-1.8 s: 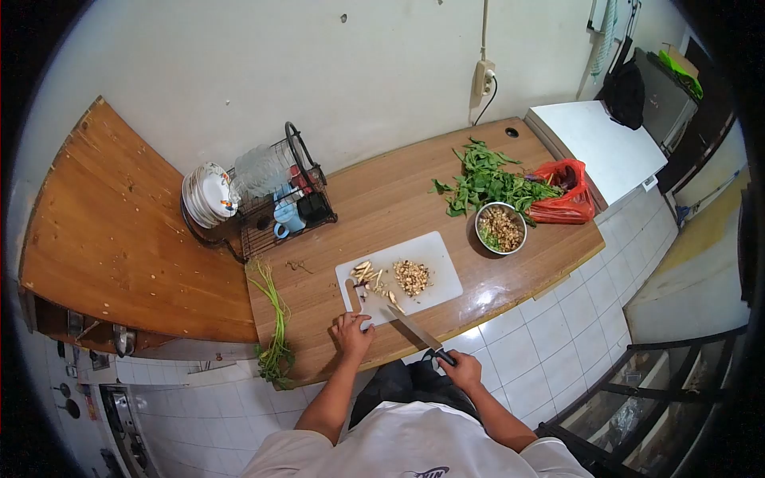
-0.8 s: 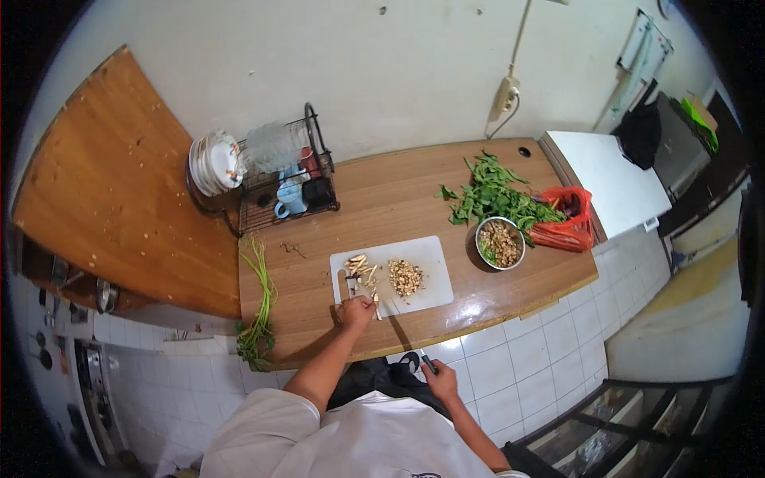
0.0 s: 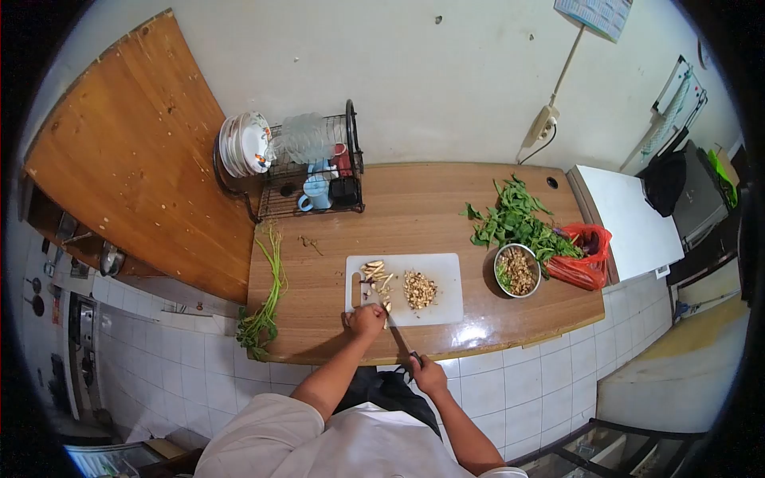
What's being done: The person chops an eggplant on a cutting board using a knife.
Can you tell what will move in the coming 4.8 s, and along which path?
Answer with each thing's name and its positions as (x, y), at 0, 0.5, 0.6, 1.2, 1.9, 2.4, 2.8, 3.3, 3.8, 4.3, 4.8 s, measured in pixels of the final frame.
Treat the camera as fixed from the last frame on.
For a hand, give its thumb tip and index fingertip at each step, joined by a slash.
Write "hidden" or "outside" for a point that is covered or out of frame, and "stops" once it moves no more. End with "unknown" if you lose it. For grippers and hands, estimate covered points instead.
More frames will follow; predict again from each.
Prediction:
kitchen knife with black handle: (403, 342) (404, 340) (404, 339) (395, 338) (395, 339) (391, 329) (396, 335) (409, 337) (426, 343) (401, 339) (399, 345)
small bunch of eggplant pieces: (386, 308) (376, 310) (377, 310) (377, 309) (376, 314) (377, 312) (375, 309) (372, 307) (373, 304) (374, 300) (375, 296)
left hand: (384, 313)/(382, 313) (376, 311)/(372, 312) (377, 312)/(372, 312) (378, 317)/(374, 317) (377, 322)/(375, 320) (375, 321)/(374, 320) (371, 308)/(369, 306) (372, 314)/(371, 306) (376, 293)/(382, 291) (389, 296)/(391, 290) (387, 278)/(387, 272)
right hand: (411, 358)/(418, 363) (416, 358)/(423, 364) (414, 356)/(421, 360) (405, 359)/(413, 359) (408, 358)/(416, 360) (402, 350)/(410, 354) (404, 357)/(411, 363) (413, 369)/(414, 378) (420, 374)/(416, 386) (394, 372)/(391, 386) (385, 374)/(383, 382)

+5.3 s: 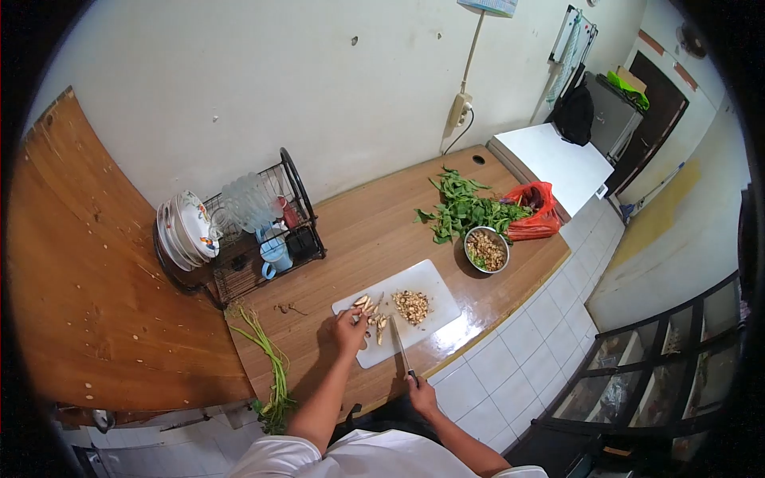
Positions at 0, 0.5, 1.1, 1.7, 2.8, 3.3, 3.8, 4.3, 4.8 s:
kitchen knife with black handle: (403, 353) (408, 348) (421, 354) (429, 343) (425, 344) (431, 351) stops
small bunch of eggplant pieces: (380, 330) (387, 336) (401, 328) stops
left hand: (365, 314)/(360, 312) (392, 337)/(386, 330) (403, 332)/(398, 321) (403, 332)/(399, 325) stops
right hand: (407, 377)/(411, 381) (413, 373)/(417, 379) (433, 373)/(435, 380) (448, 359)/(451, 363) (444, 359)/(447, 362) (448, 368)/(450, 370) (447, 362)/(450, 367) stops

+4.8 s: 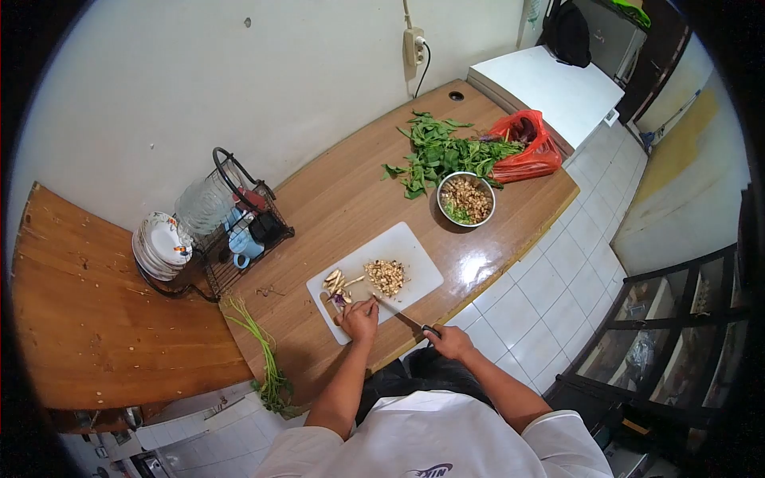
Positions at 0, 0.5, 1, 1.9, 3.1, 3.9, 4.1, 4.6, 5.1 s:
kitchen knife with black handle: (406, 317) (400, 315) (402, 315) (412, 316) (397, 332) (398, 333) (397, 328) (399, 334) (393, 324)
left hand: (375, 304)/(372, 300) (375, 306)/(372, 301) (367, 309)/(363, 307) (374, 286)/(372, 280) (369, 306)/(367, 305) (368, 311)/(364, 308) stops
right hand: (425, 333)/(433, 334) (419, 333)/(428, 334) (419, 337)/(426, 337) (427, 345)/(440, 342) (409, 355)/(420, 359) (413, 354)/(425, 357) (409, 350)/(421, 353) (411, 354)/(422, 359) (403, 344)/(417, 346)

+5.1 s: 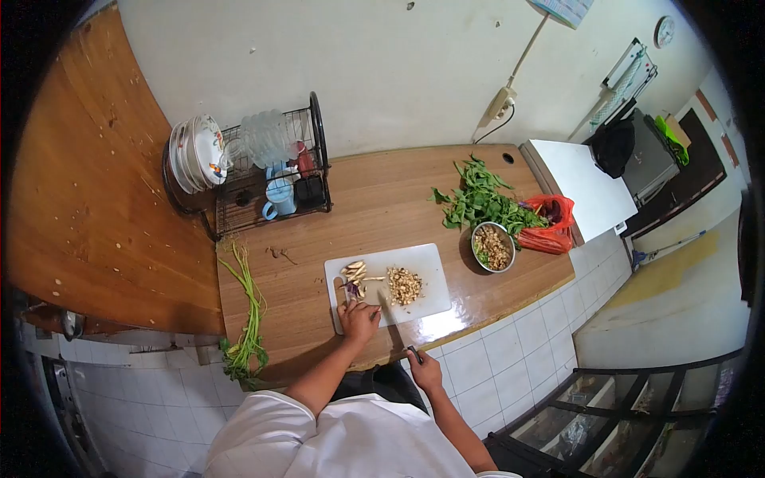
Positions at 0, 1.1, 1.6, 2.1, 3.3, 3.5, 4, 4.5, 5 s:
kitchen knife with black handle: (402, 330) (400, 339) (402, 341) (401, 337) (416, 334) (419, 333) (408, 327) (399, 338) (404, 332)
small bunch of eggplant pieces: (379, 310) (377, 313) (377, 314) (377, 315) (398, 302) hidden hidden hidden hidden
long thin eggplant strip: (374, 278) (374, 278) (374, 278) (374, 278) (374, 278) (374, 278) (374, 278) (381, 277) (382, 303)
left hand: (378, 313)/(377, 309) (375, 316)/(373, 313) (374, 318)/(372, 315) (375, 317)/(373, 316) (398, 302)/(394, 299) (403, 310)/(400, 303) (366, 290)/(362, 287) (380, 281)/(381, 276) (383, 303)/(381, 302)
right hand: (408, 351)/(414, 358) (406, 359)/(413, 364) (407, 363)/(414, 369) (412, 357)/(417, 362) (425, 358)/(433, 361) (427, 358)/(436, 360) (419, 352)/(426, 354) (411, 366)/(417, 371) (408, 354)/(409, 359)

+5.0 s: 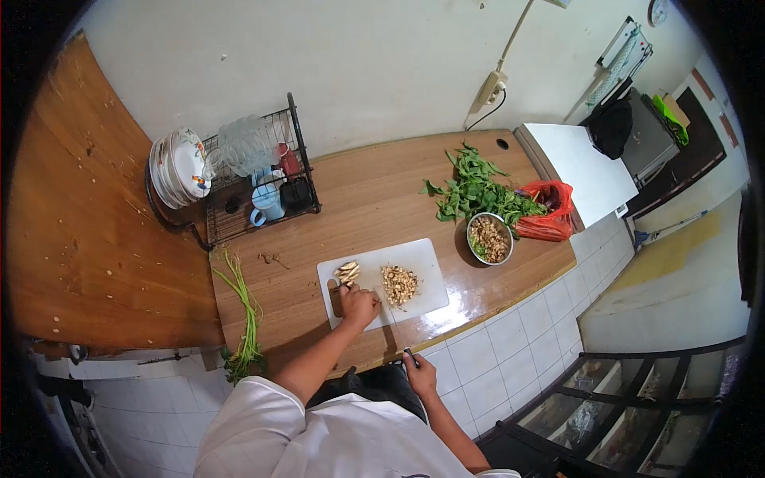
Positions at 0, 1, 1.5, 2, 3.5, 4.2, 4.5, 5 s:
kitchen knife with black handle: (400, 332) (399, 333) (399, 334) (388, 322) (383, 324) (387, 338) stops
left hand: (378, 303)/(376, 303) (376, 307)/(374, 303) (373, 308)/(371, 305) (373, 310)/(370, 308) (368, 312)/(367, 308) stops

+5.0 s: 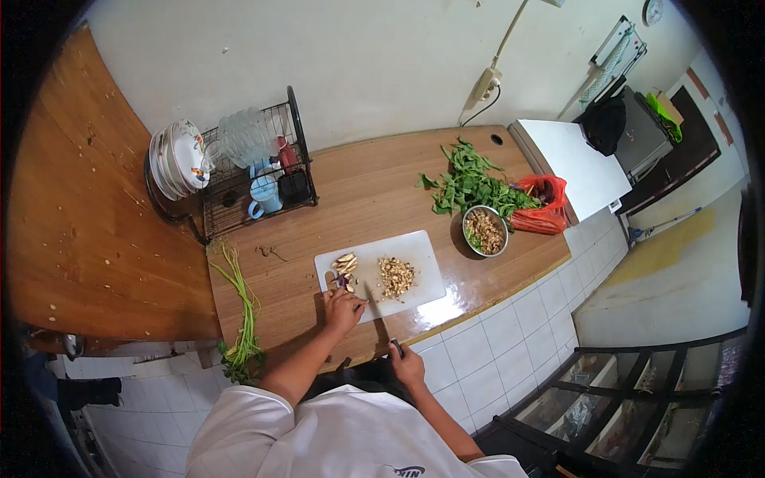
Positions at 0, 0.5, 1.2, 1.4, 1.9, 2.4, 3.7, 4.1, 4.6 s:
kitchen knife with black handle: (385, 324) (377, 322) (385, 330) (382, 327) (387, 328) (387, 334) (399, 332) (413, 327) (413, 341)
long thin eggplant strip: (365, 302) (361, 305) (362, 306) (361, 305) (362, 309) (361, 309) (365, 306) (392, 294) hidden
left hand: (364, 307)/(362, 305) (362, 308)/(359, 304) (362, 310)/(359, 307) (362, 310)/(358, 307) (364, 311)/(360, 309) (363, 310)/(359, 309) (365, 310)/(364, 306) (396, 301)/(391, 288) (365, 296)/(363, 286)
right hand: (391, 347)/(398, 353) (387, 346)/(393, 349) (395, 353)/(400, 357) (393, 351)/(398, 353) (397, 349)/(399, 353) (397, 356)/(401, 359) (408, 355)/(410, 359) (416, 352)/(424, 352) (423, 368)/(432, 368)

